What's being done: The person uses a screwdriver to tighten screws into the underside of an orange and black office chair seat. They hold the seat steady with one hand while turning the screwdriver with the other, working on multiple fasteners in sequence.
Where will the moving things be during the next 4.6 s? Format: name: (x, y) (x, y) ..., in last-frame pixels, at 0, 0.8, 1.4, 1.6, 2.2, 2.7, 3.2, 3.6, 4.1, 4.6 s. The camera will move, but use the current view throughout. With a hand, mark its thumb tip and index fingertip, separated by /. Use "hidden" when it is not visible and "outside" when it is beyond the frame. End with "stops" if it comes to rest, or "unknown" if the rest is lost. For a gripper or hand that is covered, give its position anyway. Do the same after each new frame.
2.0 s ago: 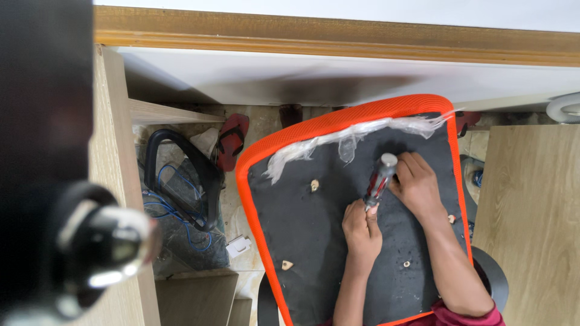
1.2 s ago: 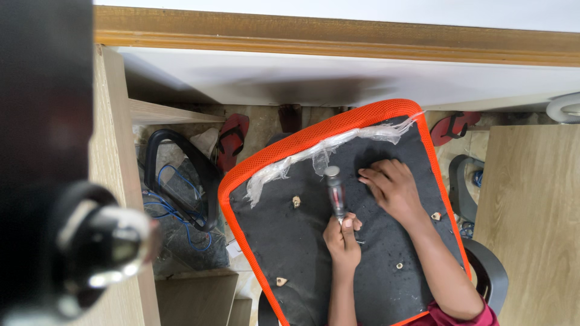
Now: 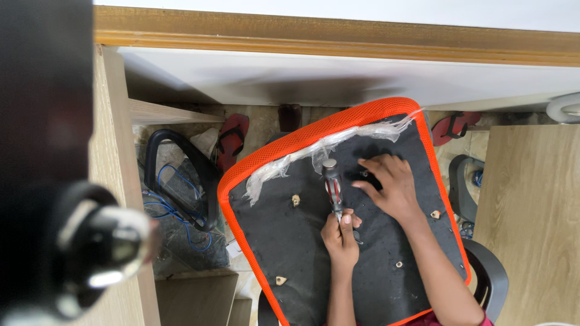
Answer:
orange and black chair seat: (347, 226) (355, 227) (362, 225) stops
red and black screwdriver: (336, 202) (343, 198) (361, 193) (365, 192) (370, 189) (370, 189) (372, 190) stops
left hand: (347, 215)/(354, 215) (353, 213)/(359, 212) (368, 208)/(374, 208) (371, 209)/(376, 209) (374, 206)/(379, 205) (375, 207)/(379, 206) stops
right hand: (357, 181)/(365, 168) (369, 176)/(377, 168) (388, 174)/(391, 166) (388, 173)/(396, 167) (388, 170)/(398, 167) (387, 175)/(395, 164) stops

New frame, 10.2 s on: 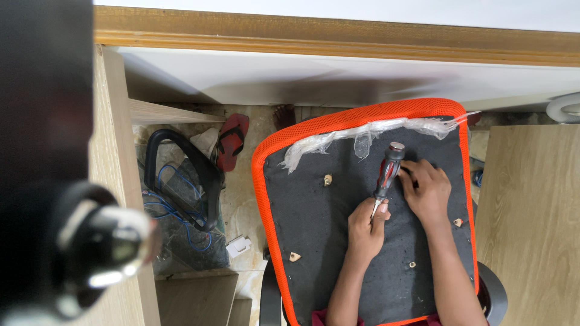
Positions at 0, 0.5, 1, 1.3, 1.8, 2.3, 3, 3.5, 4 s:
orange and black chair seat: (368, 221) (368, 221) (368, 221) (370, 222) (395, 220) (405, 220) (402, 220) (367, 219) (358, 219)
red and black screwdriver: (382, 187) (384, 188) (384, 188) (389, 189) (399, 186) (408, 188) (508, 195) (479, 188) (460, 187)
left hand: (386, 204)/(387, 203) (387, 205)/(388, 203) (387, 205)/(388, 203) (390, 205)/(390, 203) (399, 202)/(400, 201) (405, 204)/(401, 203) (417, 213)/(408, 193) (378, 213)/(362, 195) (400, 195)/(392, 183)
right hand: (400, 170)/(404, 165) (400, 172)/(404, 165) (404, 172)/(404, 166) (403, 176)/(409, 169) (436, 170)/(447, 172) (443, 186)/(466, 167) (528, 198)/outside (487, 192)/(567, 204) (464, 194)/(534, 206)

